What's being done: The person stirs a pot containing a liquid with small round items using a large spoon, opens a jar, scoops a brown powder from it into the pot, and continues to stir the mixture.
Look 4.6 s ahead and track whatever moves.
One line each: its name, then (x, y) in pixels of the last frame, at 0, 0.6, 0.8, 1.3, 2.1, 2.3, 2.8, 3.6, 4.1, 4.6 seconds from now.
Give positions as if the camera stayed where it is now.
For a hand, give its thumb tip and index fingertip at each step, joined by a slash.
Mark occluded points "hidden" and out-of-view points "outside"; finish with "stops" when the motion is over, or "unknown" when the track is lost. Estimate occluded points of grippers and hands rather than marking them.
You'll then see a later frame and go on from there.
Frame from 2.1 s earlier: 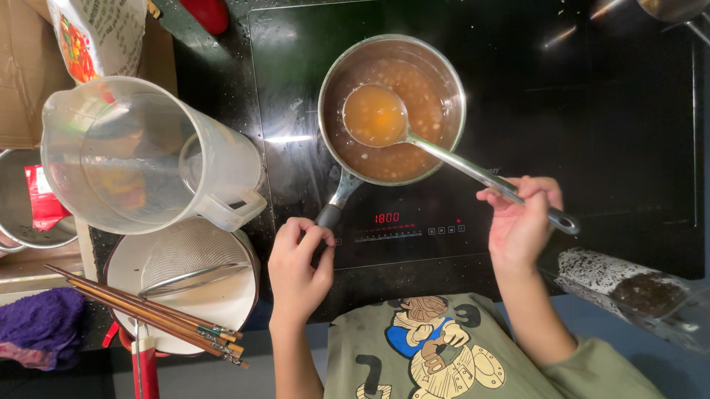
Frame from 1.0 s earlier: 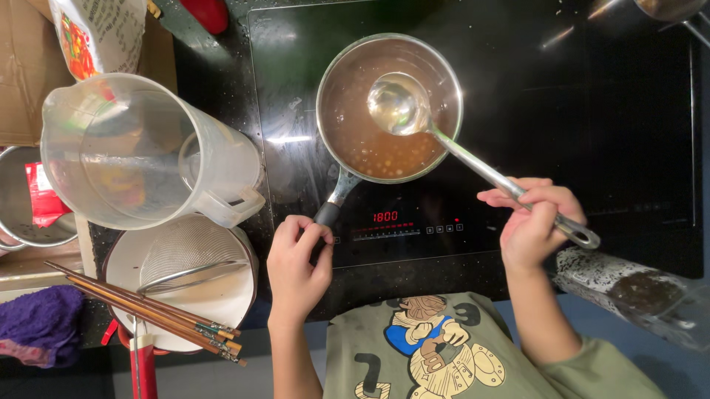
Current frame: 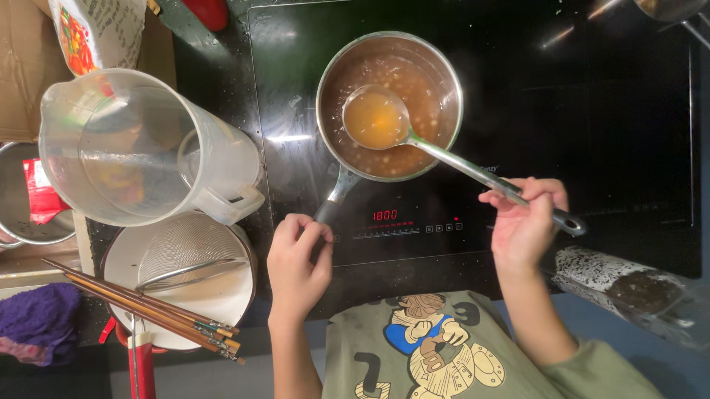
metal ladle: (446, 156) (486, 176) (486, 182) (469, 179) (408, 192) (440, 198) (423, 139) (463, 139) (442, 166) (479, 145)
right hand: (536, 184)/(530, 189) (577, 235)/(548, 233) (530, 244)/(506, 234) (499, 226)/(483, 228) (438, 238)/(434, 239) (465, 250)/(464, 243) (459, 171)/(447, 186) (509, 156)/(489, 167) (504, 165)/(485, 181) (528, 151)/(506, 160)

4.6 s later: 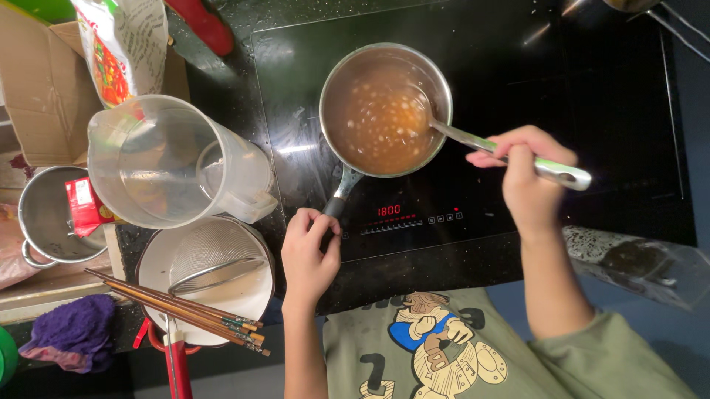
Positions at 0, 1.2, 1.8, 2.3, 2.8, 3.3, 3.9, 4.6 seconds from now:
metal ladle: (470, 140) (458, 157) (451, 153) (439, 162) (435, 186) (426, 203) (435, 170) (460, 158)
right hand: (514, 141)/(495, 151) (484, 185)/(472, 190) (521, 163)/(507, 171) (515, 166)/(505, 173) (506, 213)/(498, 221) (489, 227)/(475, 243) (510, 187)/(506, 193) (540, 185)/(531, 192)

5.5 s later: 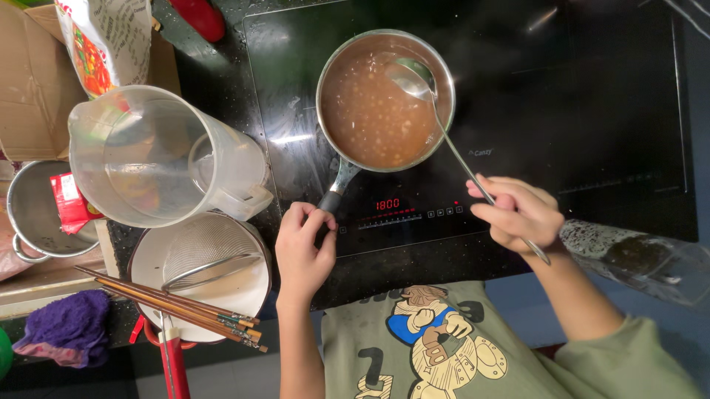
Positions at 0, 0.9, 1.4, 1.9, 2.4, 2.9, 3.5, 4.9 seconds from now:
metal ladle: (458, 156) (442, 151) (476, 121) (445, 144) (483, 110) (448, 143) (445, 116) (471, 152)
right hand: (498, 195)/(479, 201) (508, 156)/(494, 169) (532, 131)/(510, 139) (503, 139)/(483, 148) (533, 113)/(512, 118) (505, 135)/(485, 144) (498, 129)/(479, 135) (522, 145)/(498, 152)

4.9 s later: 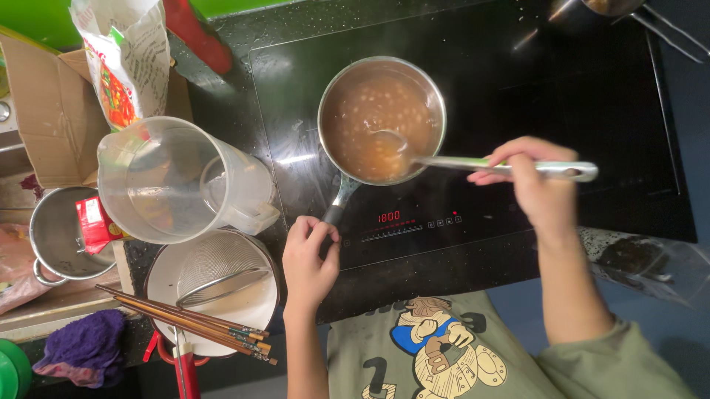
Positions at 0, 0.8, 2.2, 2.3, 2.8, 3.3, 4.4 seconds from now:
metal ladle: (464, 163) (434, 159) (481, 157) (481, 159) (464, 159) (469, 159) (439, 157)
right hand: (511, 155)/(490, 162) (473, 152)/(457, 165) (531, 161)/(509, 180) (526, 168)/(505, 183) (500, 174)/(484, 185) (518, 167)/(498, 182) (516, 174)/(512, 177)

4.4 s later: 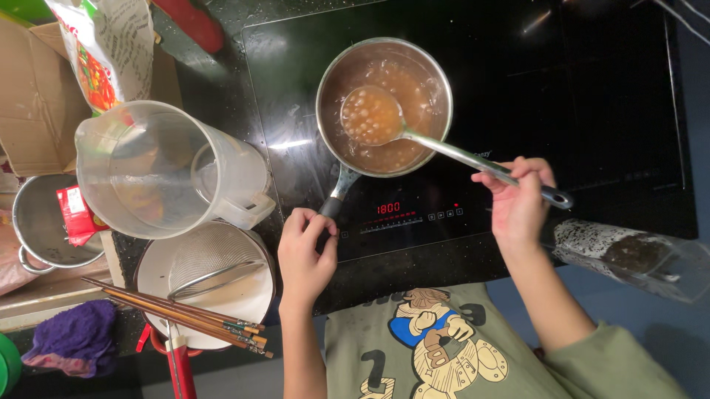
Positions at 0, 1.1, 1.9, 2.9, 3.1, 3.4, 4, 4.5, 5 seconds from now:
metal ladle: (442, 147) (479, 166) (466, 155) (471, 153) (479, 161) (478, 179) (456, 143) (437, 154) (424, 174)
right hand: (521, 167)/(517, 170) (555, 222)/(530, 224) (517, 191)/(501, 189) (552, 189)/(534, 198) (556, 206)/(538, 211) (542, 235)/(518, 233) (517, 173)/(506, 176) (505, 170)/(496, 171) (456, 204)/(441, 203)

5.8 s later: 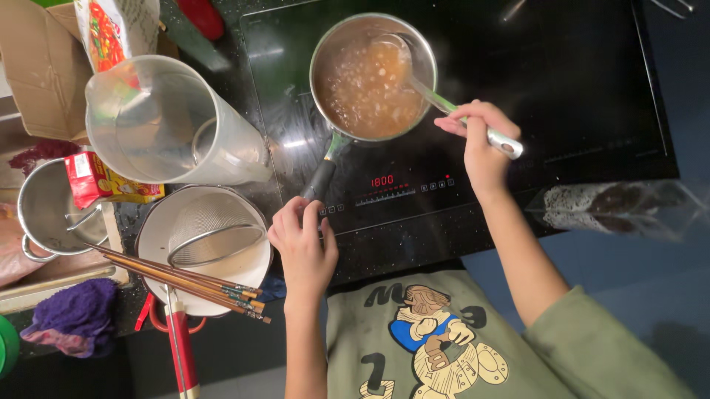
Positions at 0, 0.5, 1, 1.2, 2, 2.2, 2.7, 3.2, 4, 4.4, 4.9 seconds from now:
metal ladle: (434, 99) (420, 119) (462, 103) (463, 102) (418, 107) (422, 120) (472, 96) (416, 106) (469, 87) (435, 108) (433, 126)
left hand: (326, 223)/(319, 203) (320, 213)/(318, 198) (323, 207)/(315, 194) (325, 206)/(317, 197) (324, 206)/(317, 197) stops
right hand: (470, 111)/(452, 116) (469, 113)/(453, 122) (510, 106)/(489, 112) (507, 108)/(485, 113) (464, 115)/(448, 122) (472, 120)/(455, 128) (514, 94)/(491, 98) (466, 104)/(449, 113) (515, 78)/(494, 84) (489, 104)/(474, 114) (507, 117)/(499, 127)

